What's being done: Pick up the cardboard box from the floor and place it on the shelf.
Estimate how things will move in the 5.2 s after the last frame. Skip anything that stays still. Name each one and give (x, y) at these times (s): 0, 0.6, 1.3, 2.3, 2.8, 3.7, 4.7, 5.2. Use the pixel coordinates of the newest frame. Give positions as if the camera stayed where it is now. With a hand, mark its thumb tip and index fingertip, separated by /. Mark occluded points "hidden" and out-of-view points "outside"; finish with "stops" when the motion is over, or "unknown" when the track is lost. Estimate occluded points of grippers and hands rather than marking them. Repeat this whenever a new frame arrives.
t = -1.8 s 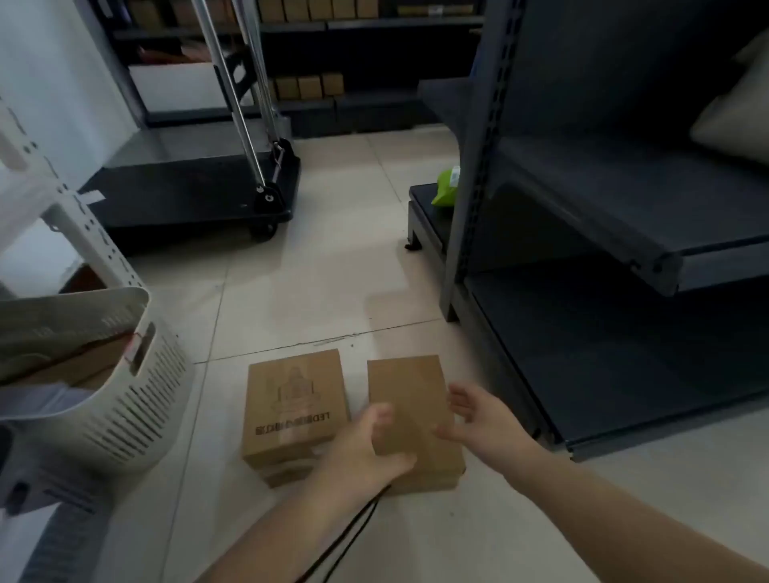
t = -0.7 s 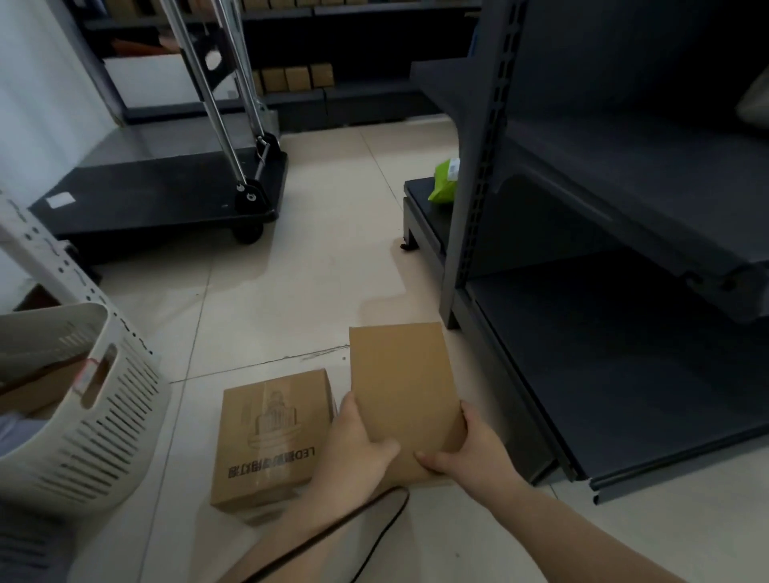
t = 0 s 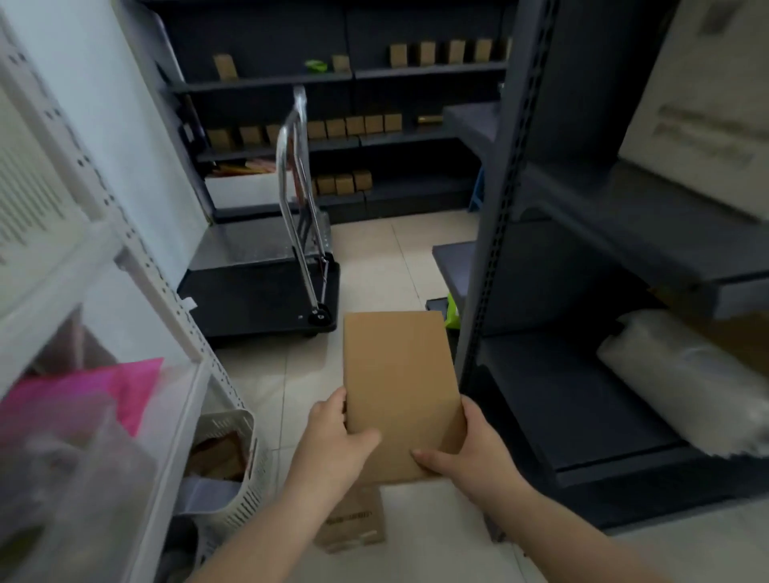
plain cardboard box with shipping label: (400, 394) outside hidden hidden hidden hidden hidden hidden
left hand: (382, 430)/(388, 395) outside unknown
right hand: (410, 447)/(447, 388) outside unknown

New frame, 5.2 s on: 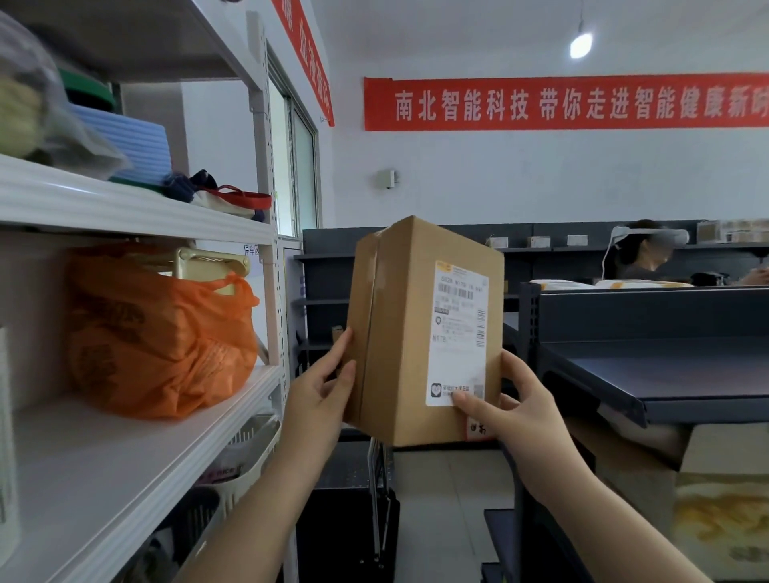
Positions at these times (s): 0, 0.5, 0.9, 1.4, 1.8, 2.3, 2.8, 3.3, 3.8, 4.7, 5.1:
plain cardboard box with shipping label: (424, 333) (422, 323) (422, 333) (448, 362) (485, 380) (558, 408) (610, 404) (722, 426) outside outside outside
left hand: (353, 360)/(347, 320) (349, 354)/(352, 323) (354, 357)/(360, 341) (373, 365)/(383, 365) (406, 358)/(417, 355) (473, 391)/(481, 381) (540, 396)/(526, 356) (642, 429)/(615, 361) outside outside outside
right hand: (452, 400)/(475, 346) (460, 410)/(475, 336) (458, 428)/(481, 334) (478, 415)/(498, 343) (511, 419)/(533, 355) (589, 444)/(619, 373) (648, 444)/(679, 368) outside outside outside outside

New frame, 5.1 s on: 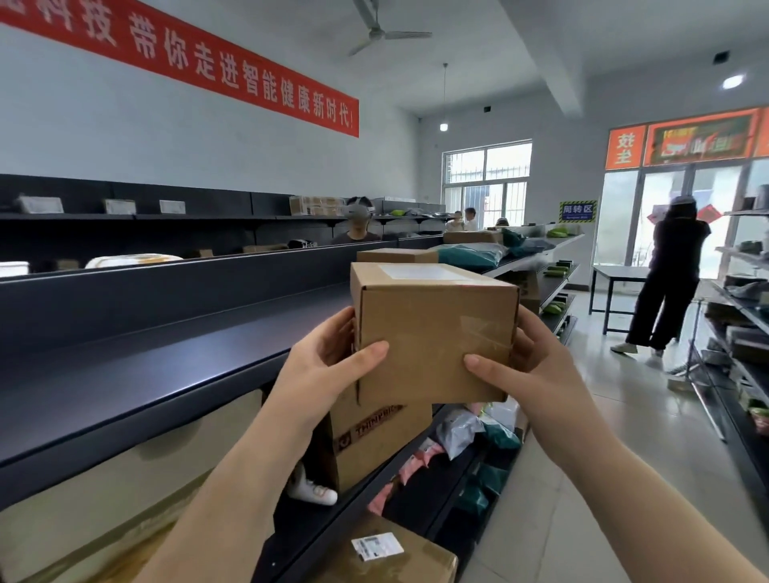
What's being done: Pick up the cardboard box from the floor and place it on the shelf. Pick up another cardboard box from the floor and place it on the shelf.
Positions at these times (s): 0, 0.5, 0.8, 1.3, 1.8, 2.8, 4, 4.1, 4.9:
plain cardboard box with shipping label: (434, 334) (401, 286) (388, 283) (384, 271) (373, 278) (352, 276) (407, 271) (407, 271) hidden
left hand: (390, 347)/(373, 303) (380, 290)/(353, 266) (375, 286)/(346, 268) (375, 276)/(340, 265) (370, 288)/(331, 279) (335, 296)/(314, 284) (337, 353)/(320, 321) (330, 388)/(301, 353) unknown
right hand: (458, 369)/(481, 297) (426, 301)/(434, 259) (413, 295)/(416, 260) (403, 279)/(404, 254) (379, 293)/(377, 265) (359, 294)/(361, 276) (375, 300)/(363, 268) (369, 319)/(354, 283) outside

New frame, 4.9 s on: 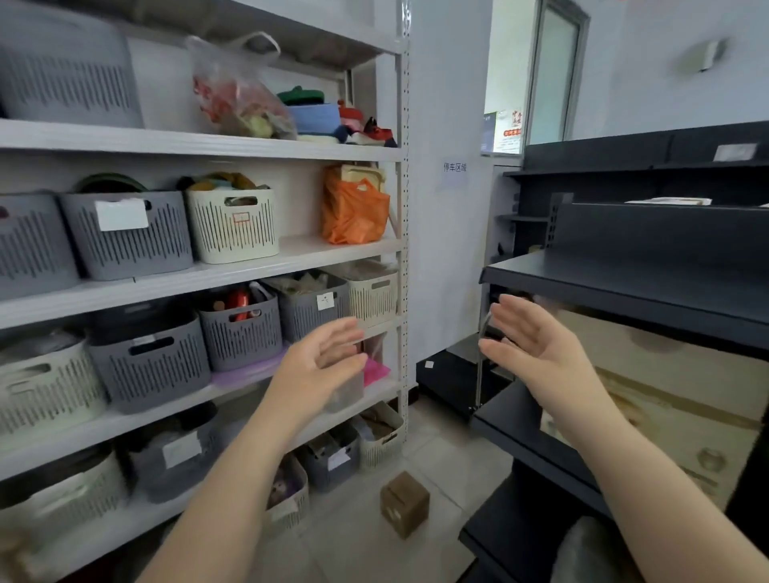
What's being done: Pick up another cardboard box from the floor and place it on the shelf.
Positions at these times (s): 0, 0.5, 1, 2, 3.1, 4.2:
left hand: (368, 355)/(363, 312) (352, 363)/(341, 328) (358, 344)/(349, 316) (286, 297)/(288, 278) (296, 296)/(298, 280) (344, 297)/(349, 286)
right hand: (476, 345)/(492, 291) (434, 325)/(437, 287) (424, 320)/(424, 289) (343, 294)/(358, 277) (340, 297)/(355, 284) (368, 303)/(396, 299)

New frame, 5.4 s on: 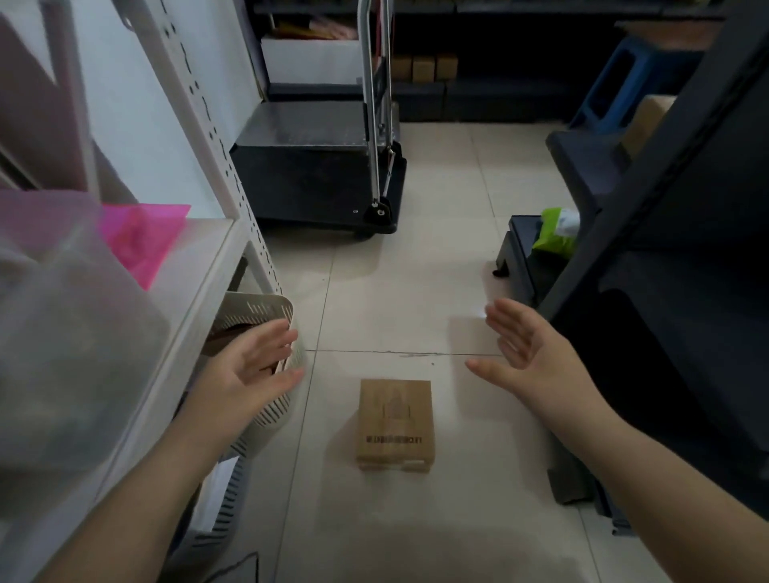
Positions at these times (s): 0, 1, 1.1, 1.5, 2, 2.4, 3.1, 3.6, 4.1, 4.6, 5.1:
cardboard box with LED bulb print: (395, 423) (395, 423) (395, 423) (397, 427) (399, 403) (402, 358) (503, 30) hidden hidden hidden hidden
left hand: (303, 372)/(298, 318) (378, 448)/(366, 403) (379, 442)/(368, 400) (389, 462)/(383, 426) (382, 441)/(381, 403) (382, 400)/(380, 354) (439, 133)/outside unknown
right hand: (462, 366)/(485, 297) (409, 430)/(430, 389) (408, 435)/(433, 394) (408, 450)/(419, 418) (410, 433)/(422, 399) (417, 395)/(436, 362) (583, 102)/(591, 26) unknown

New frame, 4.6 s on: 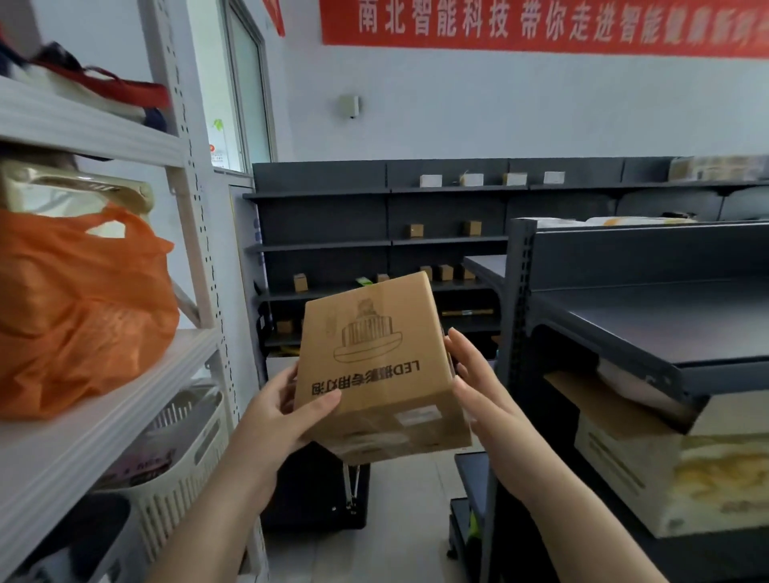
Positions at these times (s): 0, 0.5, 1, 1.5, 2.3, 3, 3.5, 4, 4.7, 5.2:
cardboard box with LED bulb print: (379, 367) (389, 335) (410, 335) (411, 354) (426, 348) (437, 354) (429, 346) (413, 329) (416, 322) (426, 332)
left hand: (341, 398)/(323, 359) (347, 383)/(327, 334) (345, 357)/(338, 321) (356, 371)/(331, 331) (341, 363)/(372, 378) (353, 363)/(382, 379) (345, 375)/(370, 344) (329, 374)/(335, 332) (322, 383)/(314, 332) (342, 373)/(327, 331)
right hand: (442, 388)/(448, 323) (451, 395)/(451, 327) (479, 370)/(489, 315) (478, 405)/(485, 361) (489, 423)/(477, 336) (485, 429)/(488, 340) (482, 439)/(484, 353) (482, 437)/(484, 360) (475, 405)/(484, 357) (481, 432)/(497, 353)

